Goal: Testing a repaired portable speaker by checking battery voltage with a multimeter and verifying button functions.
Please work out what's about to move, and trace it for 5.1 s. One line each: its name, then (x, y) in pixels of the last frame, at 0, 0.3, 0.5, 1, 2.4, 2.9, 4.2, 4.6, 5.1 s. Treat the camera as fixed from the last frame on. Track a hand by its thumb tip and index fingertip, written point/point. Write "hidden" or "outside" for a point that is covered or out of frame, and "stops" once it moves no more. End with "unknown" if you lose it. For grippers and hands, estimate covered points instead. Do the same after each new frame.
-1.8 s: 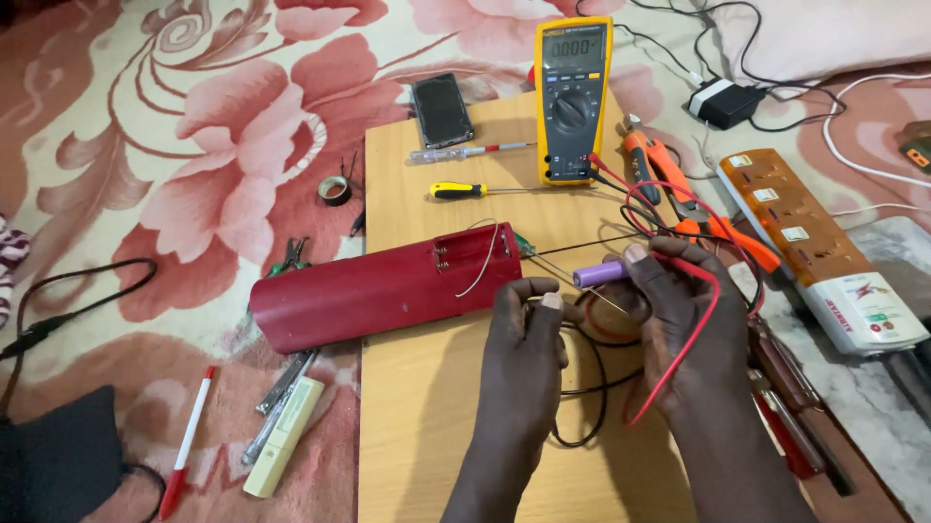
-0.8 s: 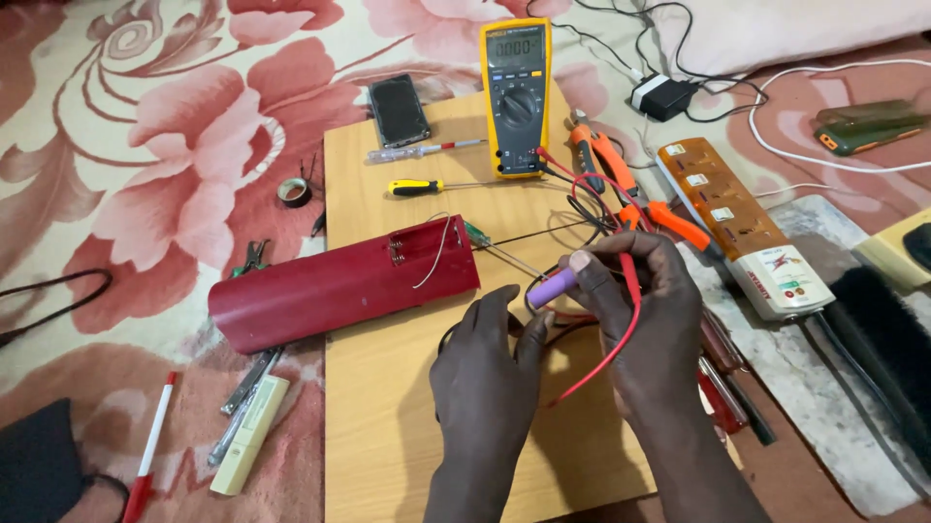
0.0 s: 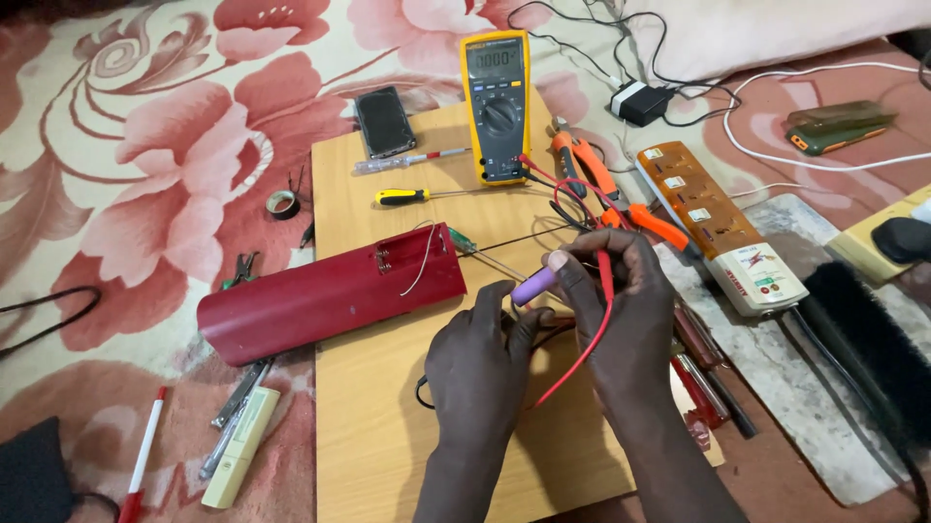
purple cylindrical battery: (534, 285) (530, 288) (525, 288) (522, 276) (517, 272) (517, 272) (511, 270) (520, 268) (503, 270)
red multimeter probe with lead: (604, 266) (599, 268) (593, 266) (607, 260) (600, 255) (600, 255) (574, 270) (564, 258) (540, 273)
black multimeter probe with lead: (512, 318) (508, 318) (505, 316) hidden hidden hidden hidden (485, 322) (452, 313)
left hand: (540, 309)/(508, 295) (538, 309)/(507, 288) (534, 304)/(507, 291) (520, 295)/(498, 308) (512, 293)/(498, 301) (514, 292)/(500, 302) (513, 290)/(495, 306) (502, 313)/(492, 295) (482, 286)/(487, 277)
right hand: (560, 254)/(578, 246) (553, 257)/(571, 250) (547, 257)/(564, 249) (590, 237)/(571, 213) (587, 244)/(576, 246) (587, 240)/(576, 250) (538, 253)/(522, 257) (527, 258)/(530, 235) (496, 282)/(502, 260)

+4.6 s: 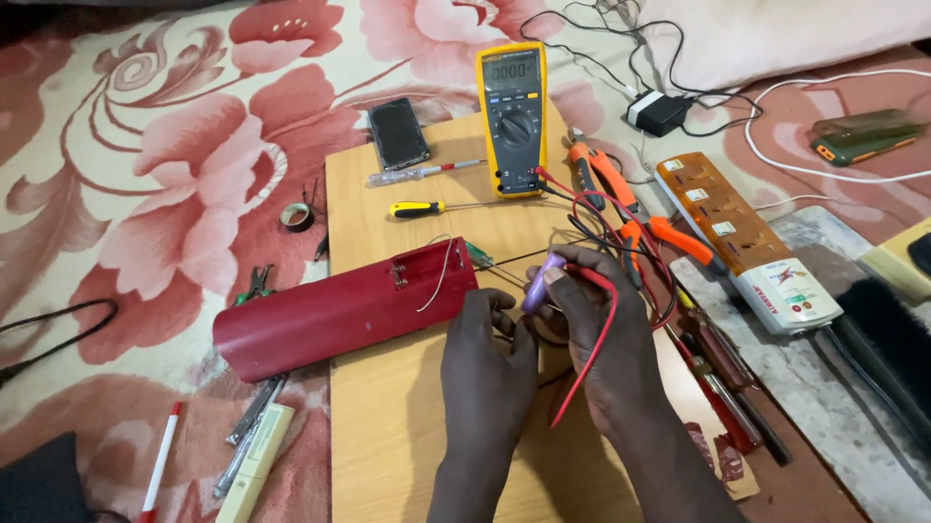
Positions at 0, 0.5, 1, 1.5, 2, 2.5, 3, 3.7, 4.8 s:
purple cylindrical battery: (541, 285) (523, 286) (500, 291) (501, 288) (489, 284) (492, 277) (493, 283) (517, 291) (562, 288)
red multimeter probe with lead: (588, 275) (552, 281) (530, 267) (532, 268) (541, 240) (538, 243) (543, 253) (541, 241) (534, 255)
black multimeter probe with lead: (503, 338) (470, 329) (457, 322) (451, 319) (460, 336) (445, 319) (458, 331) (472, 327) (448, 358)
left hand: (521, 330)/(510, 311) (502, 303)/(506, 293) (505, 300)/(496, 282) (488, 295)/(485, 274) (458, 283)/(468, 272) (458, 279)/(467, 283) (452, 273)/(472, 300) (510, 301)/(514, 304) (380, 289)/(387, 288)
right hand: (549, 274)/(551, 251) (517, 299)/(522, 276) (500, 297)/(506, 286) (493, 300)/(503, 280) (559, 243)/(519, 249) (522, 267)/(513, 265) (521, 260)/(516, 284) (525, 265)/(523, 250) (543, 297)/(544, 254)

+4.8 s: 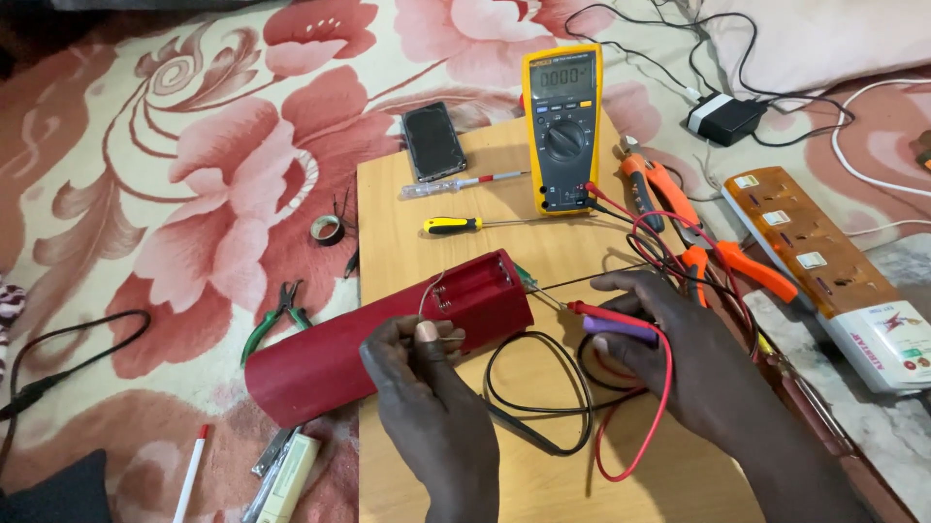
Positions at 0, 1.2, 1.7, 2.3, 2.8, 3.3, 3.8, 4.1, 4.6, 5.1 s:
purple cylindrical battery: (620, 328) (564, 337) (550, 342) (612, 305) (598, 312) (586, 273) (585, 254) (555, 268) (516, 282) (483, 297)
red and black portable speaker: (387, 343) (381, 342) (387, 338) (387, 344) (394, 344) (401, 340) (402, 330) (400, 326) (397, 339) (395, 339)
red multimeter probe with lead: (604, 312) hidden hidden (541, 326) (541, 326) (541, 326) (541, 326) (541, 326) (541, 326) hidden
left hand: (418, 331)/(425, 327) (464, 367)/(437, 295) (468, 358)/(439, 289) (480, 359)/(418, 284) (479, 358)/(422, 286) (497, 365)/(453, 288) (637, 406)/(587, 421) (471, 322)/(409, 271) (491, 331)/(433, 286) (488, 338)/(433, 286)
right hand: (599, 340)/(599, 287) (500, 326)/(514, 344) (496, 346)/(491, 352) (567, 285)/(561, 289) (562, 303)/(554, 308) (602, 249)/(611, 236) (624, 239)/(634, 224) (594, 250)/(586, 237) (549, 272)/(551, 253) (505, 289)/(513, 273)

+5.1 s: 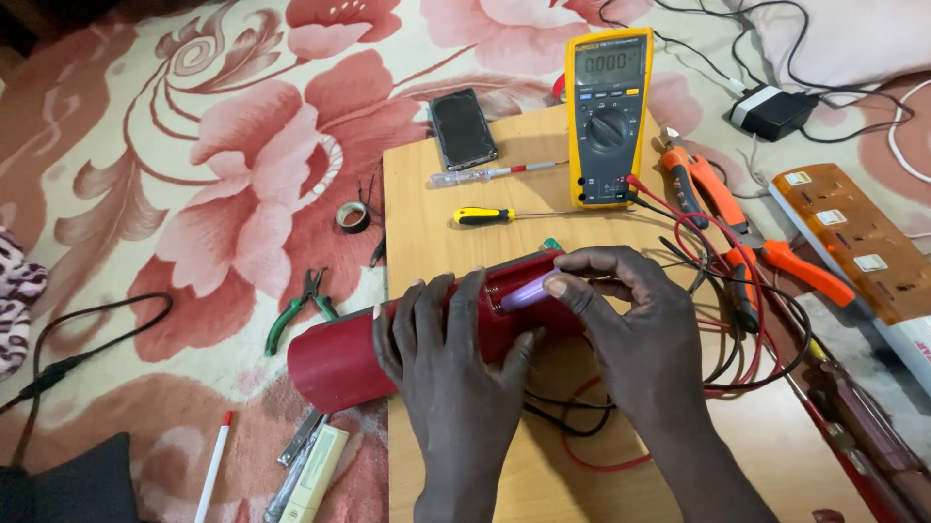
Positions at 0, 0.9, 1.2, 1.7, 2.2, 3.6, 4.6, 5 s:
purple cylindrical battery: (532, 291) (525, 293) (521, 297) (513, 306) (520, 303) (517, 309) (524, 252) hidden
red and black portable speaker: (435, 331) (435, 332) (432, 334) (432, 337) (427, 338) (435, 326) (454, 310) (446, 308)
left hand: (529, 333)/(475, 277) (533, 324)/(475, 280) (532, 326)/(476, 282) (513, 342)/(479, 283) (517, 340)/(475, 282) (538, 326)/(473, 281) (327, 331)/(318, 331) (326, 311)/(302, 321)
right hand: (553, 283)/(561, 266) (562, 281)/(551, 267) (556, 289)/(549, 274) (533, 311)/(526, 300) (538, 298)/(560, 248) (540, 271)/(541, 216) (598, 245)/(547, 281) (598, 257)/(561, 231)

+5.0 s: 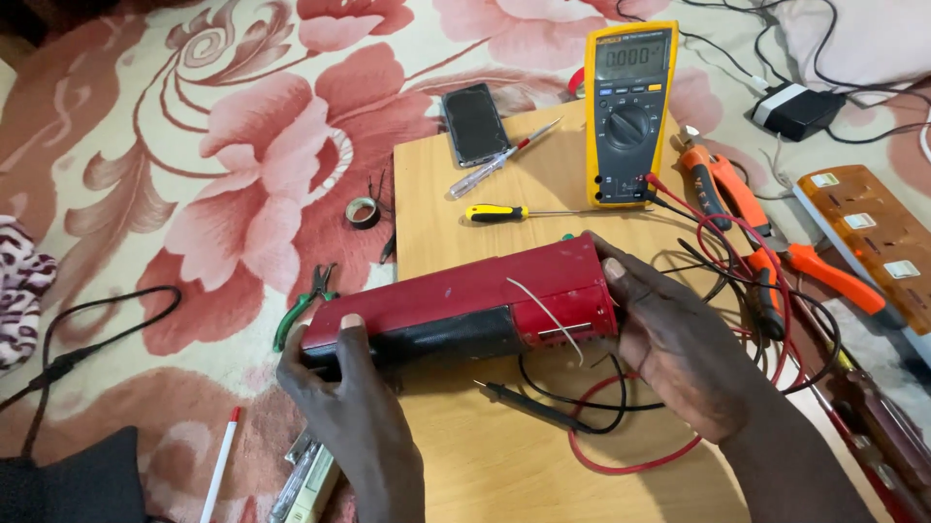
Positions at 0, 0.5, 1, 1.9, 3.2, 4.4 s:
red and black portable speaker: (460, 309) (461, 299) (468, 300) (467, 298) stops
left hand: (336, 311)/(311, 320) (363, 308)/(328, 306) (376, 304)/(341, 298) (377, 304)/(341, 299) (392, 305)/(348, 302) (409, 306)/(348, 290)
right hand: (618, 259)/(578, 232) (617, 260)/(584, 246) (606, 278)/(584, 239) (607, 275)/(582, 240) (623, 244)/(641, 286) (592, 269)/(610, 281)

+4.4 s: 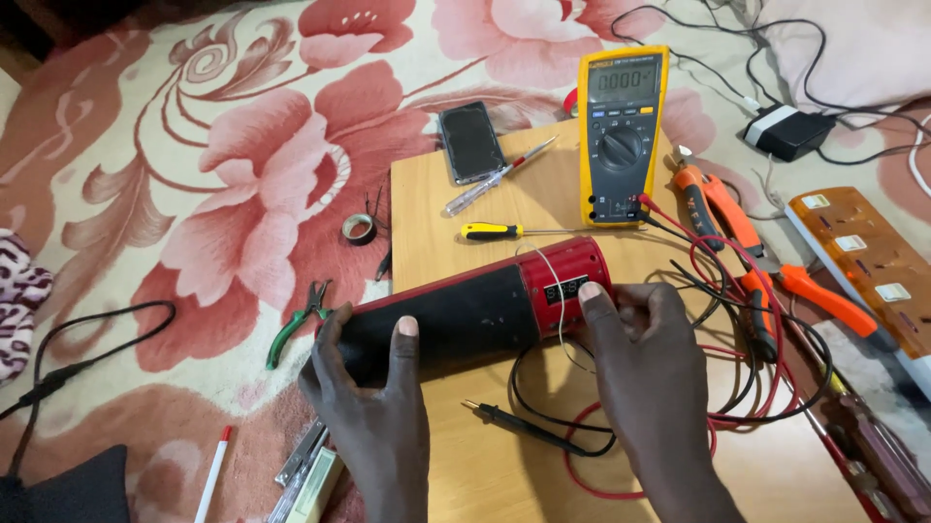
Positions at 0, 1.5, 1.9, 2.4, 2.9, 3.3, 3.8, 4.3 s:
red and black portable speaker: (473, 311) (499, 299) (495, 299) (503, 298) (502, 294) (499, 298) (494, 317) (496, 321)
clear tester screwdriver with red band: (499, 176) (499, 176) (499, 176) (499, 176) (524, 159) (532, 190) (519, 215) (519, 215)
black smartphone: (471, 142) (471, 142) (471, 142) (471, 142) (470, 134) (479, 150) (484, 166) (484, 166)
left hand: (409, 323)/(349, 307) (438, 326)/(338, 299) (451, 330)/(433, 296) (481, 189)/(455, 176) (508, 159)/(464, 148) (521, 182)/(470, 166) (465, 214)/(484, 193) (477, 216)/(495, 204)
right hand: (591, 287)/(609, 299) (584, 295)/(618, 249) (545, 310)/(587, 244) (546, 307)/(586, 247) (545, 300)/(588, 243) (547, 302)/(588, 242) (545, 308)/(590, 252) (548, 310)/(590, 254)

